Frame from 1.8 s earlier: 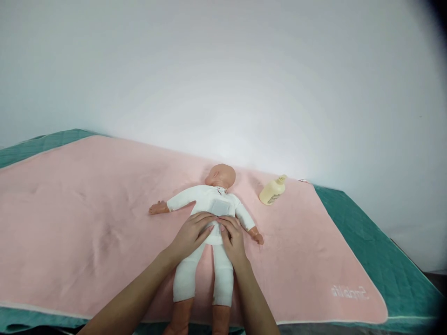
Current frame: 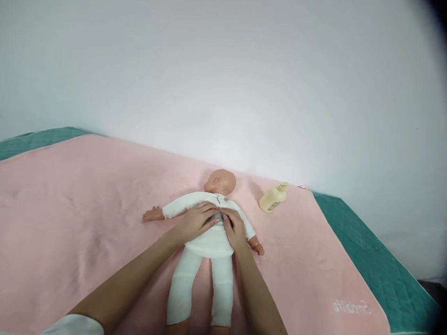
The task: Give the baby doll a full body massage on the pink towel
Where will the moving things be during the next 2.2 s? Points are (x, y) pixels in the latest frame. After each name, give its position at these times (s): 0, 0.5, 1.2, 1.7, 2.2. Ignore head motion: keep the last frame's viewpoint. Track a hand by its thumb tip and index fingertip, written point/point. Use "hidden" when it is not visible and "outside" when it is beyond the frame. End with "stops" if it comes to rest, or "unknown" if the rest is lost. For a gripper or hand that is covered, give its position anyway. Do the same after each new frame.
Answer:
left hand: (218, 220)/(222, 214) (217, 218)/(221, 206) (218, 218)/(219, 208) (203, 211)/(210, 210) (179, 216)/(183, 225)
right hand: (225, 216)/(218, 210) (227, 216)/(223, 206) (222, 216)/(217, 207) (227, 221)/(225, 209) (266, 233)/(266, 225)

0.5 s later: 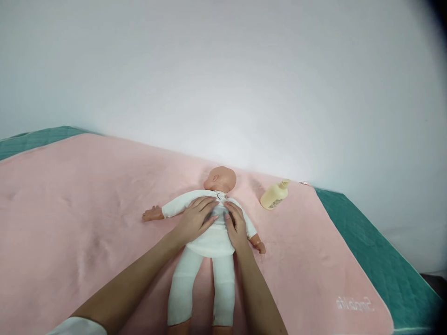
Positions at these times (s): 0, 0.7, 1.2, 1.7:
left hand: (217, 216)/(221, 204) (218, 216)/(219, 207) (203, 210)/(210, 209) (178, 215)/(183, 225)
right hand: (228, 215)/(223, 204) (223, 215)/(218, 206) (228, 220)/(226, 207) (268, 232)/(268, 223)

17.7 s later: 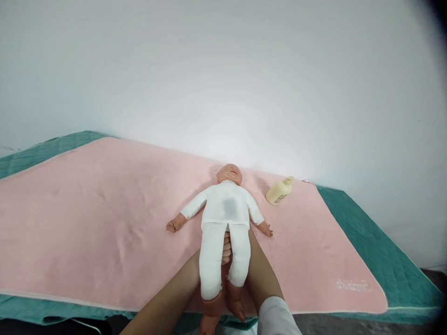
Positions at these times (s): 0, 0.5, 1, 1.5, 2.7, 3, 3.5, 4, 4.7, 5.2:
baby doll in white outfit: hidden hidden (225, 217) (225, 217) (223, 221) (222, 223) stops

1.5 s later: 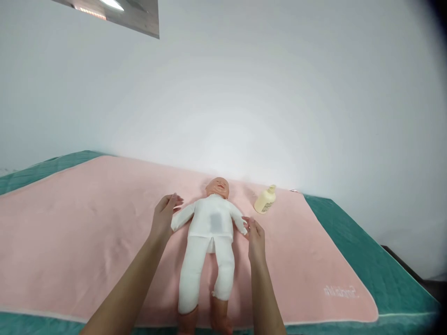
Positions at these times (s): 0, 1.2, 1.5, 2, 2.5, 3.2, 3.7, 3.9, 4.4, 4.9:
baby doll in white outfit: (212, 225) (212, 231) (211, 234) stops
left hand: (178, 195)/(180, 200) (217, 173)/(218, 179) (216, 176)/(214, 178) (216, 180)/(210, 179) (214, 181)/(210, 179) (210, 179)/(210, 179) (215, 181)/(210, 180) (215, 181)/(210, 180) (211, 181)/(209, 179) (212, 178)/(210, 179)
right hand: (250, 218)/(243, 222) (226, 179)/(221, 180) (222, 180)/(223, 179) (220, 181)/(222, 179) unknown

